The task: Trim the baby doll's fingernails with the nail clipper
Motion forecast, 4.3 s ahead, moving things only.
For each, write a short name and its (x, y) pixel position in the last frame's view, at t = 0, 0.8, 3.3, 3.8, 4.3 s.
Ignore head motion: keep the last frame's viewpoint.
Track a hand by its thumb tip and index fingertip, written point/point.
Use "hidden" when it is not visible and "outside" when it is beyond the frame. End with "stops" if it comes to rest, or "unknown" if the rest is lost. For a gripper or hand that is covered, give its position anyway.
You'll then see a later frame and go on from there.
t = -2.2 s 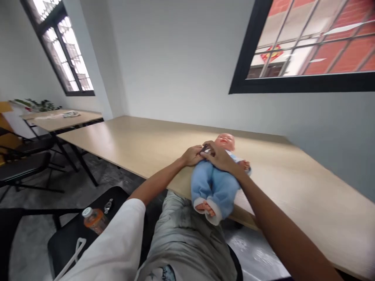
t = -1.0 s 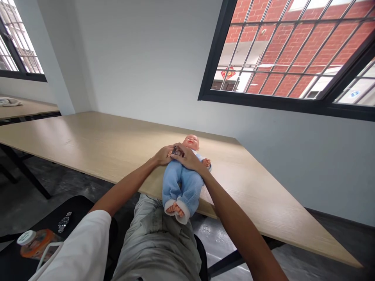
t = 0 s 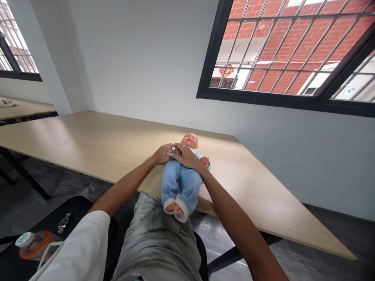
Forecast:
metal nail clipper: (174, 149) (176, 148) (179, 149) (186, 149) (180, 147)
baby doll in blue overalls: (183, 172) (183, 172) (178, 146) stops
left hand: (174, 155)/(174, 156) (177, 156)/(176, 156) (176, 148)/(176, 146) stops
right hand: (167, 153)/(170, 151) (170, 149)/(171, 148) (178, 152)/(177, 146) (186, 157)/(182, 147) (178, 152)/(177, 146)

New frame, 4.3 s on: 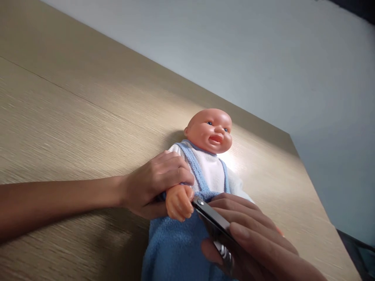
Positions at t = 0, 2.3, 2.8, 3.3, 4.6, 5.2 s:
metal nail clipper: (213, 224) (210, 230) (209, 227) (208, 224) (212, 216) (209, 213)
right hand: (196, 228)/(204, 236) (199, 224)/(212, 247) unknown

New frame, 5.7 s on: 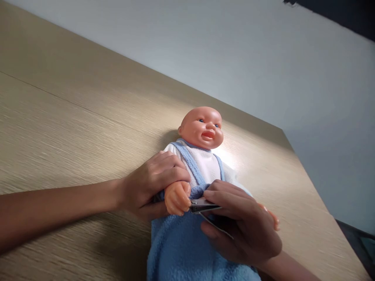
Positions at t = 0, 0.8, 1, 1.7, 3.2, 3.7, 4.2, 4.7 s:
metal nail clipper: (207, 209) (206, 209) (206, 209) (201, 220) (203, 190) (202, 189) (210, 190) (203, 190)
baby doll in blue overalls: (197, 195) (197, 196) (197, 195) (197, 196) (196, 205) stops
right hand: (205, 218)/(193, 204) (194, 224)/(190, 195) (196, 223)/(189, 197) (191, 222)/(196, 217) (210, 207)/(190, 209) (207, 202)/(187, 205) (211, 205)/(197, 185) (207, 202)/(191, 199)

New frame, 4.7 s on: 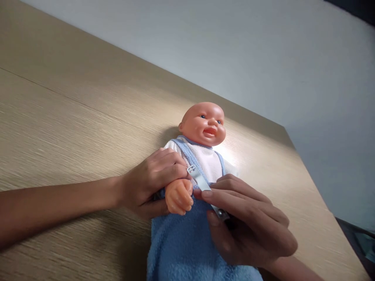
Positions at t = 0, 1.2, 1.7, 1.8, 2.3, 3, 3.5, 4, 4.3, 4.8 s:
metal nail clipper: (204, 187) (213, 190) (210, 191) (210, 191) (209, 193) stops
left hand: (189, 208)/(188, 188) (188, 215)/(211, 175) (188, 216)/(207, 181) (189, 216)/(208, 181) (190, 212)/(204, 183) (191, 211)/(203, 184) (190, 208)/(202, 184) (189, 204)/(201, 184) (191, 206)/(200, 185) (192, 211)/(201, 185)
right hand: (208, 200)/(193, 197) (216, 207)/(212, 218) (217, 211)/(206, 214) (219, 211)/(208, 214) (218, 211)/(208, 214) (218, 211)/(211, 216) (222, 208)/(212, 216) (219, 210)/(210, 214) (233, 212)/(211, 216) (222, 209)/(210, 213)

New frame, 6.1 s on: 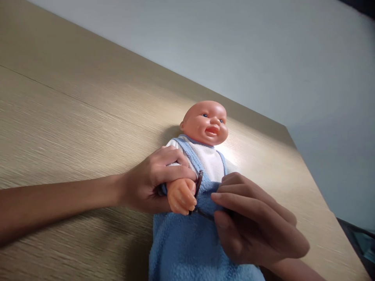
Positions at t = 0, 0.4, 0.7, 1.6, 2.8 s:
metal nail clipper: (197, 199) (198, 195) (197, 196) (131, 238) (131, 238)
baby doll in blue overalls: (203, 196) (202, 197) (202, 197) (200, 196) (207, 203)
left hand: (195, 212)/(195, 188) (196, 211)/(194, 188) (196, 215)/(194, 188) (193, 205)/(195, 186) (191, 200)/(191, 183)
right hand: (215, 199)/(204, 202) (209, 200)/(197, 195) (204, 205)/(192, 185) (200, 208)/(193, 206) (150, 260)/outside

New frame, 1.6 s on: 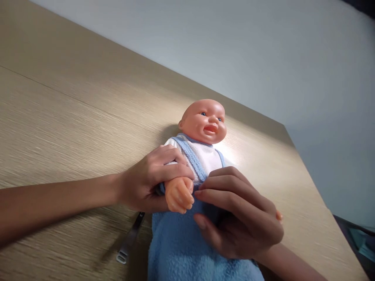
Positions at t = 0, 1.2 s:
baby doll in blue overalls: (198, 195) (206, 202)
right hand: (198, 207)/(191, 205) (148, 260)/outside

